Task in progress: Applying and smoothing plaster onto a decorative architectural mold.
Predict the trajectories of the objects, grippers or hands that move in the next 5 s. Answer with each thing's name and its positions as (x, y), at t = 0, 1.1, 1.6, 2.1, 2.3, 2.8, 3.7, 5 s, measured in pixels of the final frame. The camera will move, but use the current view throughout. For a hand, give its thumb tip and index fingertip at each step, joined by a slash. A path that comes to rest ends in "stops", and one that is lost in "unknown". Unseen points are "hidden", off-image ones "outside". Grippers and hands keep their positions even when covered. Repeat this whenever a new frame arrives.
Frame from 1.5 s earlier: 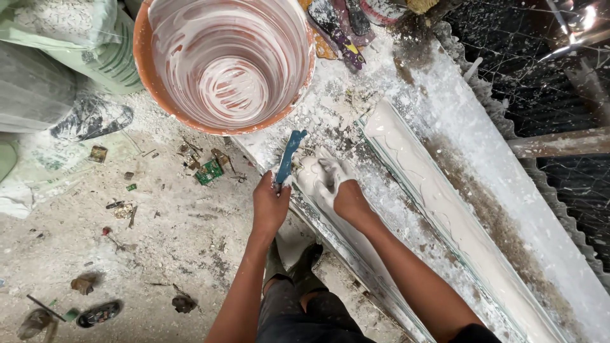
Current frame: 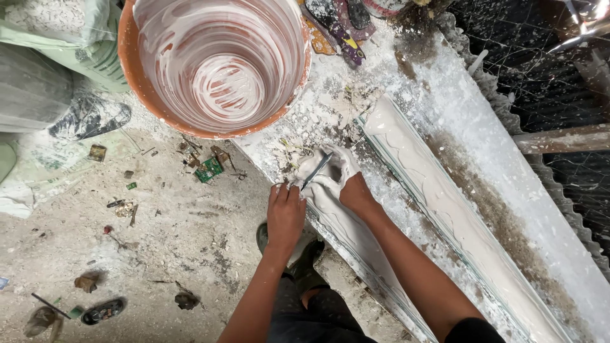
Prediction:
blue profile scraper: (315, 171) (326, 185) (377, 245) (447, 335) outside outside outside outside
left hand: (302, 200)/(296, 190) (316, 218)/(308, 209) (367, 277)/(363, 269) outside outside outside outside outside
right hand: (313, 180)/(327, 144) (320, 203)/(342, 161) (371, 265)/(393, 227) outside/(467, 319) outside outside outside outside

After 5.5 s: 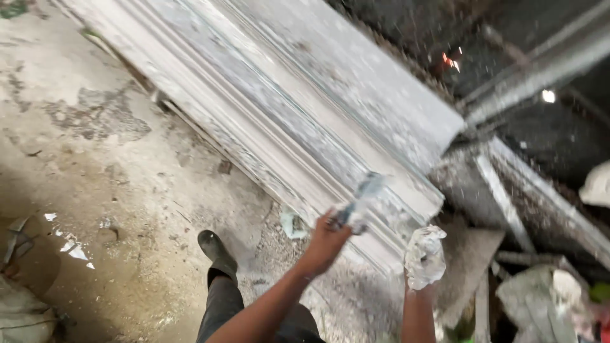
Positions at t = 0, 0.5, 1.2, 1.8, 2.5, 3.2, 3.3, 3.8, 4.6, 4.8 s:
blue profile scraper: (357, 199) (80, 154) outside outside outside outside outside outside outside outside
left hand: (354, 231)/(354, 215) (101, 178)/(95, 162) outside outside outside outside outside outside outside outside
right hand: (435, 242)/(443, 243) (292, 131)/(288, 136) outside outside outside outside outside outside outside outside

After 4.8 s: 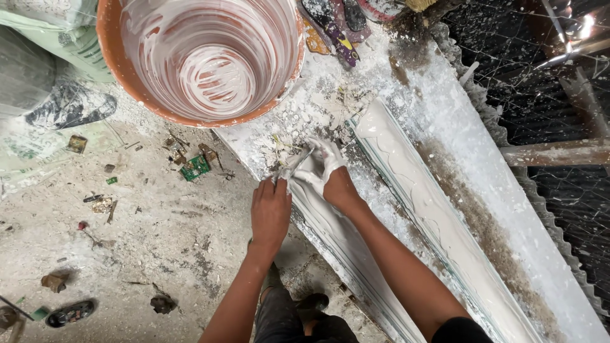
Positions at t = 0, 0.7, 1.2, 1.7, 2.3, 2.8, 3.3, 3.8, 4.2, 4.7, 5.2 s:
blue profile scraper: (299, 161) (341, 234) (394, 300) outside outside outside outside outside outside outside outside
left hand: (287, 195)/(282, 179) (331, 264)/(328, 255) (380, 330)/(380, 323) outside outside outside outside outside outside outside outside
right hand: (295, 173)/(312, 137) (339, 250)/(359, 213) (389, 315)/(410, 281) outside outside outside outside outside outside outside outside

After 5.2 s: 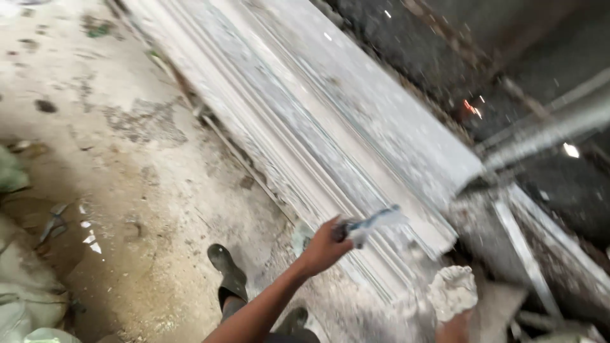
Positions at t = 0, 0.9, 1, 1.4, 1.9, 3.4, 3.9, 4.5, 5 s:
blue profile scraper: (372, 221) (19, 159) (2, 151) outside outside outside outside outside outside
left hand: (354, 243)/(357, 223) (29, 182)/(27, 172) (17, 173)/(12, 160) outside outside outside outside outside outside
right hand: (472, 274)/(466, 269) (196, 99)/(193, 98) (184, 82)/(182, 81) outside outside outside outside outside outside

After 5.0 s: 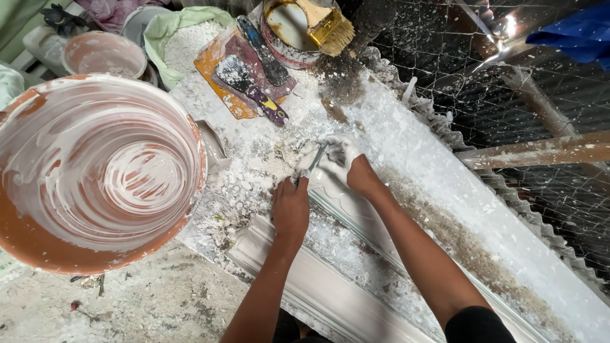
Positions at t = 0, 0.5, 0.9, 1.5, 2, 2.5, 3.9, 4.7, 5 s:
blue profile scraper: (314, 163) (319, 168) (316, 163) (327, 173) (389, 233) (477, 290) outside outside outside
left hand: (303, 191)/(302, 178) (310, 197)/(303, 185) (308, 194)/(300, 180) (321, 205)/(316, 194) (380, 260)/(380, 254) (464, 318)/(466, 307) outside outside outside
right hand: (321, 162)/(325, 144) (314, 180)/(322, 143) (313, 175)/(320, 138) (323, 189)/(330, 150) (387, 250)/(401, 209) (476, 307)/(492, 273) outside outside outside

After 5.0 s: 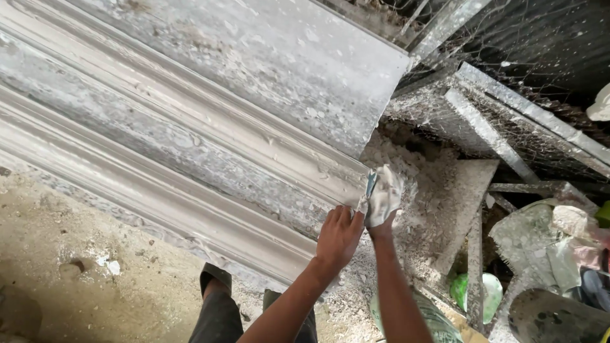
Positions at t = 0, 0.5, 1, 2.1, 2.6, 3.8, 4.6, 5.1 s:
blue profile scraper: (368, 191) (400, 201) (330, 155) outside outside outside outside outside
left hand: (358, 225)/(356, 215) (387, 239)/(385, 224) (321, 206)/(314, 176) outside outside outside outside outside
right hand: (370, 193)/(376, 179) (414, 210)/(415, 199) (439, 191)/(438, 175) outside outside outside outside outside

